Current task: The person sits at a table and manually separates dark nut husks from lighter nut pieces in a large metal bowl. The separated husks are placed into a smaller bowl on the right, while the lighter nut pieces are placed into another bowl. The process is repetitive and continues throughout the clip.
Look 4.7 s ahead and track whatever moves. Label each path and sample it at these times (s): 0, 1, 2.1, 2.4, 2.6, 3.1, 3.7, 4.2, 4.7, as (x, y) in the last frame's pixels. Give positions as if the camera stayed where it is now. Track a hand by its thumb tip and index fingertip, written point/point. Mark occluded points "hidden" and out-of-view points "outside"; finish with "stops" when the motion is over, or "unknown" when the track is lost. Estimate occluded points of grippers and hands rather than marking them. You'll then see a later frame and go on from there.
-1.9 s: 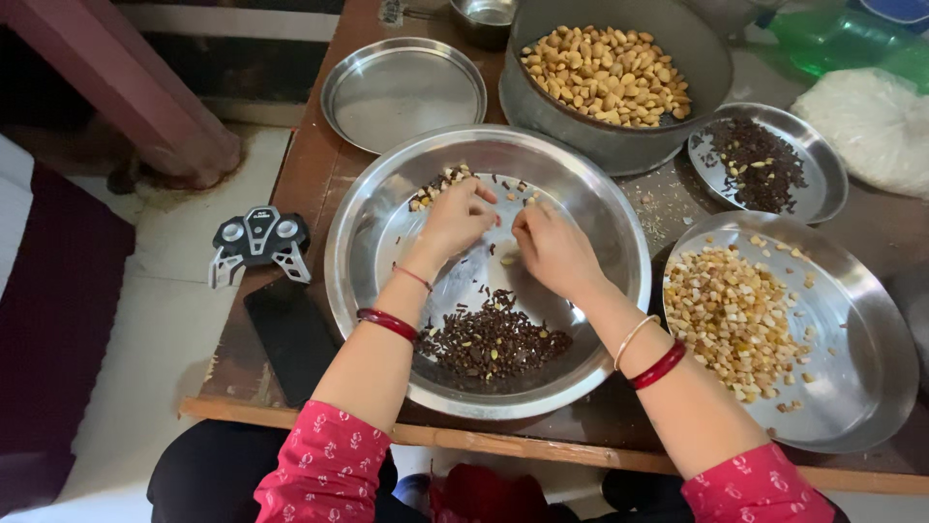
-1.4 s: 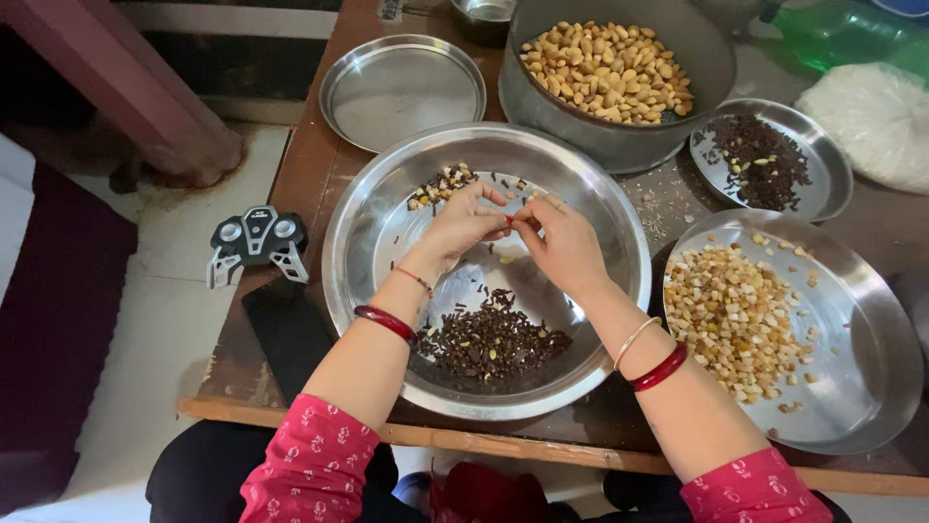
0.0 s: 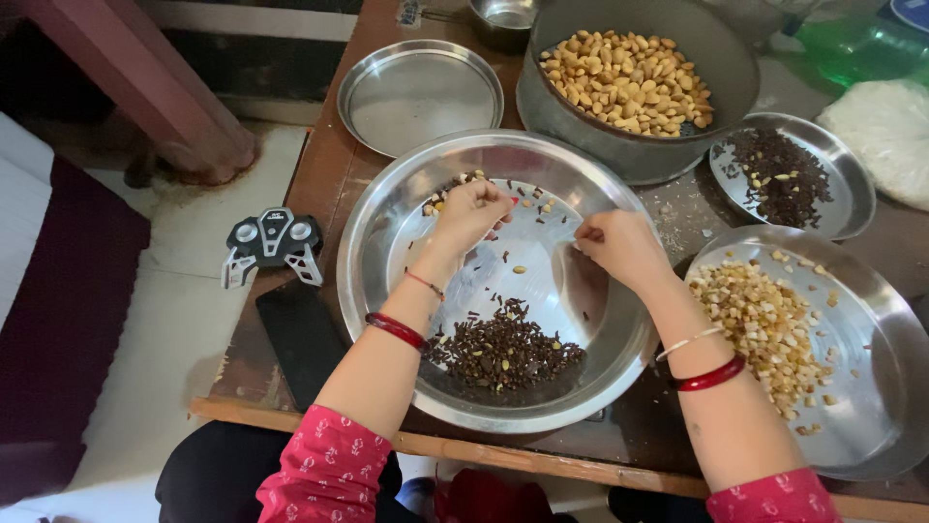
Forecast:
left hand: (510, 203)/(507, 208) (520, 220)/(519, 222) (520, 226)/(517, 229) (503, 220)/(499, 217) (478, 211)/(479, 212) (485, 225)/(487, 227) (522, 245)/(524, 240) (539, 259)/(541, 257) (536, 253)/(537, 253)
right hand: (581, 241)/(582, 232) (579, 200)/(585, 193) (593, 219)/(586, 211) (682, 196)/(675, 174) (640, 187)/(621, 168) (570, 239)/(541, 224) (567, 246)/(565, 239) (566, 268)/(562, 259) (567, 270)/(569, 268)

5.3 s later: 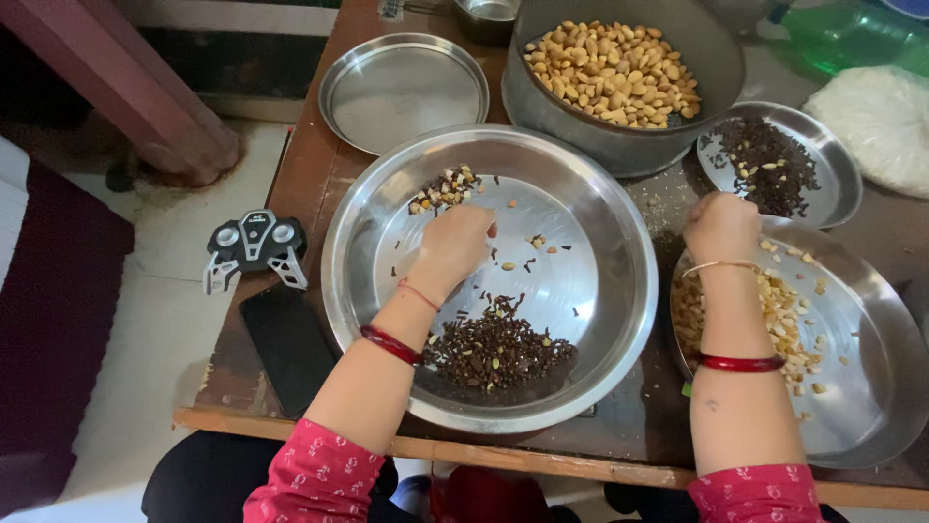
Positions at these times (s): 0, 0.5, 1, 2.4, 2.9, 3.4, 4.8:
left hand: (479, 240)/(488, 237) (474, 229)/(483, 227) (521, 247)/(529, 237) (534, 231)/(535, 226) (568, 239)/(587, 219) (535, 205)/(544, 179) (507, 201)/(509, 195)
right hand: (700, 215)/(698, 212) (604, 214)/(598, 205) (561, 249)/(552, 240) (564, 251)/(572, 240) (596, 208)/(579, 210) (722, 230)/(724, 221) (554, 189)/(554, 192)

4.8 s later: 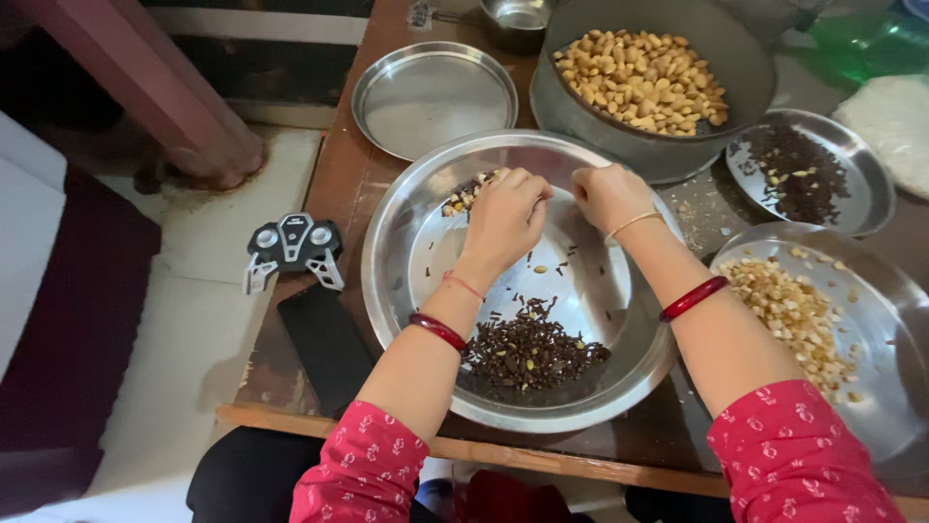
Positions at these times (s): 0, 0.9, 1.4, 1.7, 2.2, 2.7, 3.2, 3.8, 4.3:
left hand: (541, 203)/(544, 197) (507, 181)/(508, 175) (491, 204)/(495, 202) (495, 233)/(495, 228) (489, 205)/(488, 204) (485, 195)/(481, 198) (489, 203)/(490, 204) (506, 237)/(508, 235) (487, 226)/(492, 226)
right hand: (582, 194)/(583, 196) (676, 174)/(675, 167) (601, 233)/(579, 219) (551, 319)/(515, 321) (532, 248)/(506, 242) (536, 213)/(534, 209) (512, 213)/(508, 206) (532, 242)/(533, 235) (523, 244)/(518, 240)

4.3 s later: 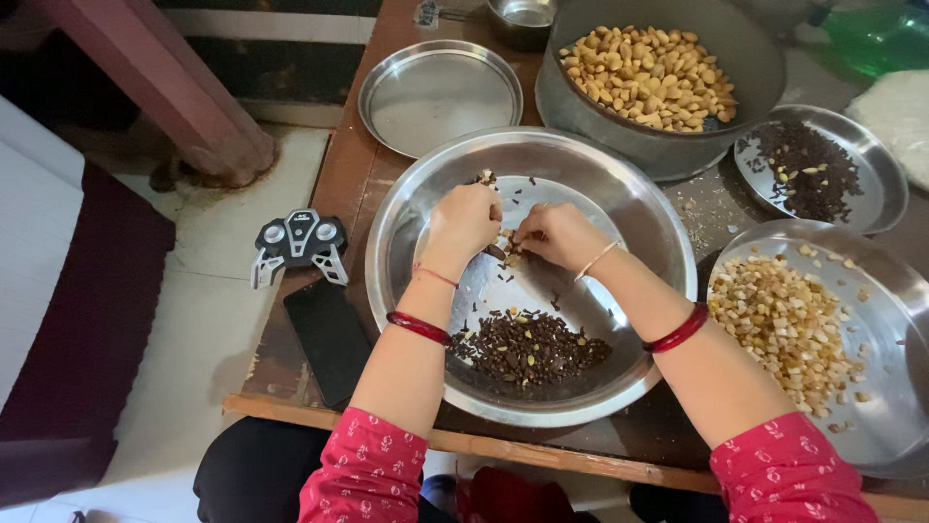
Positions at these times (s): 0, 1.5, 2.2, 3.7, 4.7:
left hand: (489, 225)/(494, 224) (501, 214)/(501, 210) (530, 206)/(533, 199) (519, 219)/(515, 219) (511, 219)/(509, 217)
right hand: (525, 242)/(521, 238) (526, 250)/(532, 238) (547, 212)/(534, 213) (556, 195)/(551, 203) (523, 232)/(527, 236)

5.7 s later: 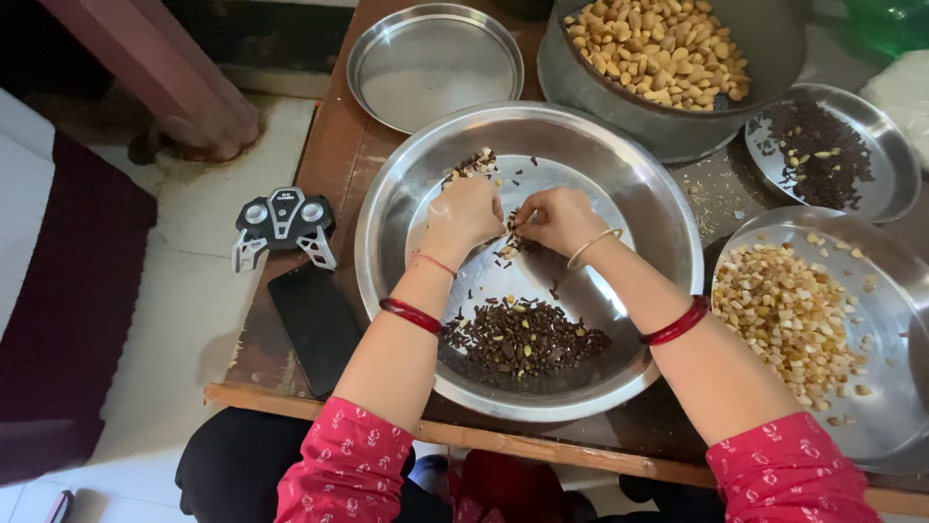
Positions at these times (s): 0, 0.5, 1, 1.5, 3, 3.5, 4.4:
left hand: (491, 228)/(496, 226) (493, 214)/(491, 217) (492, 232)/(490, 228) (513, 201)/(511, 199) (486, 216)/(491, 215) (531, 206)/(531, 193) (492, 205)/(487, 205)
right hand: (521, 232)/(522, 222) (527, 222)/(527, 216) (519, 230)/(524, 223) (540, 185)/(537, 193) (534, 191)/(533, 198) (549, 181)/(524, 192) (531, 209)/(534, 202)

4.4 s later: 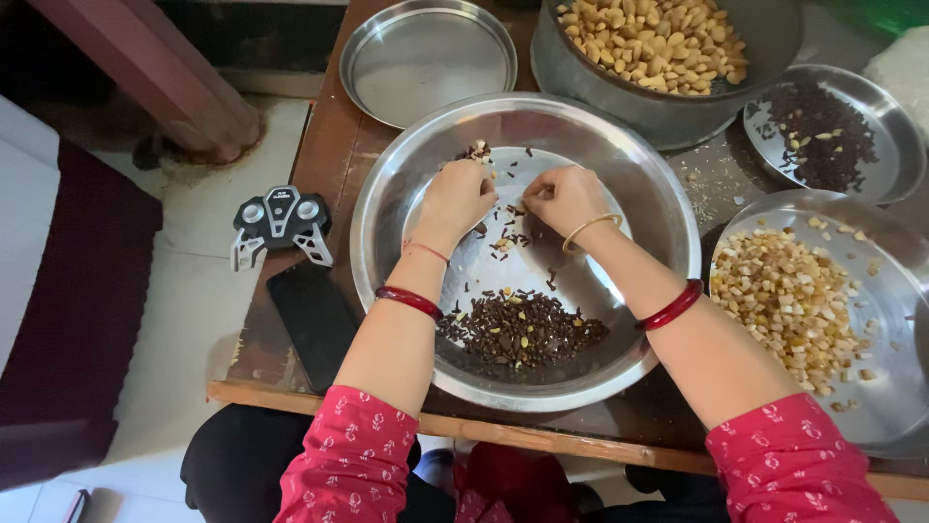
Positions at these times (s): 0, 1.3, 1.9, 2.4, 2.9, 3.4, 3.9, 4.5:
left hand: (489, 197)/(485, 197) (519, 173)/(518, 165) (520, 169)/(523, 160) (514, 227)/(498, 213) (496, 226)/(494, 220) (490, 236)/(493, 233) (511, 237)/(517, 227) (506, 242)/(510, 240)
right hand: (529, 201)/(532, 194) (532, 162)/(532, 173) (545, 149)/(530, 169) (519, 199)/(529, 202) (521, 230)/(520, 228) (517, 237)/(519, 227) (554, 172)/(555, 176) (539, 181)/(539, 184)

